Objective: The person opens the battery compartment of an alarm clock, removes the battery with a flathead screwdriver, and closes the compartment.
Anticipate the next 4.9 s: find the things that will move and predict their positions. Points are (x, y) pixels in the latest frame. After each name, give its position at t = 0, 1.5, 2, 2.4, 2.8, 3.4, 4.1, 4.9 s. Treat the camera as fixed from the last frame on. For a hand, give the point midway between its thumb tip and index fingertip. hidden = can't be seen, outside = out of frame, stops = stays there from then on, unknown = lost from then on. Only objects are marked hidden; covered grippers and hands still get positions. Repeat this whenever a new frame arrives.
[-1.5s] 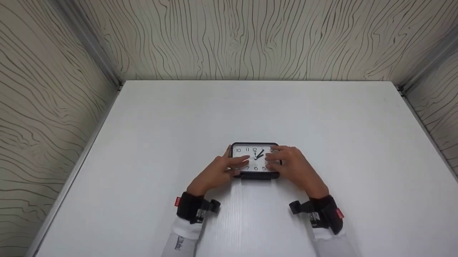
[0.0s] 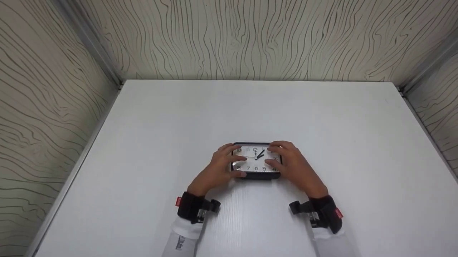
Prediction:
left hand: (252, 173) (257, 164) (259, 163) (248, 156) (248, 161) (245, 170) (249, 170) (251, 169)
right hand: (271, 162) (274, 162) (266, 172) (271, 164) (272, 165) (267, 174) (264, 177) (264, 180)

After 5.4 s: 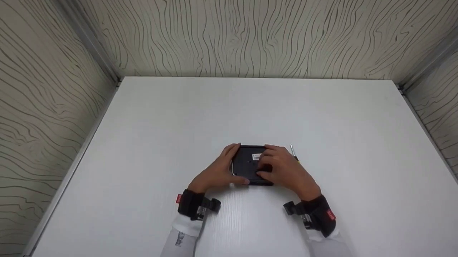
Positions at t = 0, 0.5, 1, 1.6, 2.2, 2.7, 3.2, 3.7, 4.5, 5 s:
black battery cover: (253, 168) (253, 168) (253, 168) (255, 168) (256, 167) (257, 165) (310, 148) (324, 157) (326, 158) (329, 160)
right hand: (264, 178) (267, 178) (269, 178) (268, 178) (267, 175) (266, 171) (317, 153) (336, 161) (334, 165) (333, 163)

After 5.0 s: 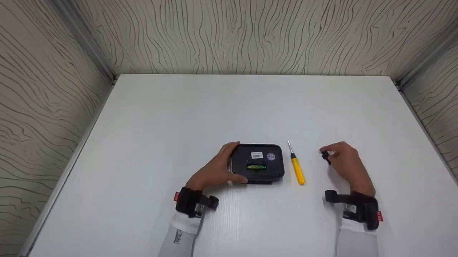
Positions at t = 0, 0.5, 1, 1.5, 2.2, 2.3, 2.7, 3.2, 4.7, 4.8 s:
black battery cover: (326, 156) (321, 158) (322, 158) (324, 155) (323, 159) (323, 160) (328, 167) (327, 162) (335, 162) (335, 162)
right hand: (330, 160) (328, 163) (329, 160) (328, 166) (329, 165) (331, 164) (329, 162) (326, 168) (302, 175) (304, 173)

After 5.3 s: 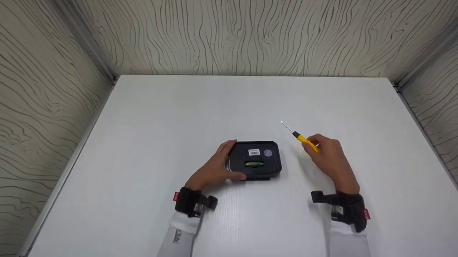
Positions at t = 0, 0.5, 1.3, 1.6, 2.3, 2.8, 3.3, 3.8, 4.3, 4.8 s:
yellow-handled screwdriver: (301, 138) (296, 134) (274, 147) (268, 148) (286, 153) (288, 162) (313, 150) (310, 154) (303, 152) (303, 152)
left hand: (247, 164) (247, 164) (247, 164) (247, 164) (247, 164) (246, 163) (247, 164) (247, 164) (264, 174) (268, 174)
right hand: (310, 150) (307, 142) (279, 145) (273, 148) (296, 157) (301, 168) (318, 158) (315, 161) (322, 158) (327, 157)

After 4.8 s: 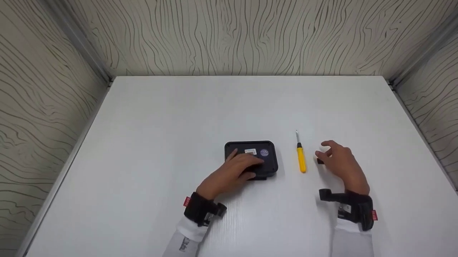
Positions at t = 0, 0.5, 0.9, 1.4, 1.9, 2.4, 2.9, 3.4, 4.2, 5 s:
black battery cover: (321, 161) (321, 161) (327, 161) (325, 159) (326, 153) (323, 151) (320, 148) (298, 141) (250, 163) (245, 163)
green battery: (251, 160) (247, 156) (206, 147) (189, 153) stops
left hand: (264, 174) (253, 164) (213, 154) (191, 158) (192, 159) (193, 159) (193, 159) (194, 156) (192, 143) (245, 169)
right hand: (323, 156) (326, 157) (331, 168) (330, 168) (334, 159) (334, 156) (328, 152) (302, 151) (259, 168) (254, 173)

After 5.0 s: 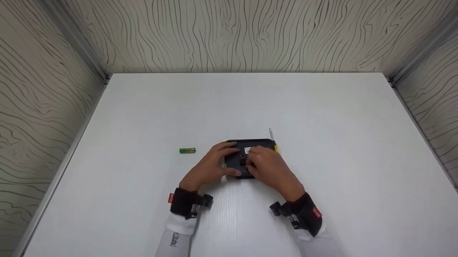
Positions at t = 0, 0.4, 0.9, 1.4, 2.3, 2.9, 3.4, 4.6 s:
yellow-handled screwdriver: (276, 147) (276, 147) (276, 147) (276, 147) (306, 146) (313, 147) (305, 130) (315, 151)
right hand: (254, 171) (254, 169) (254, 170) (263, 161) (310, 156) (318, 155) (293, 153) (320, 153)

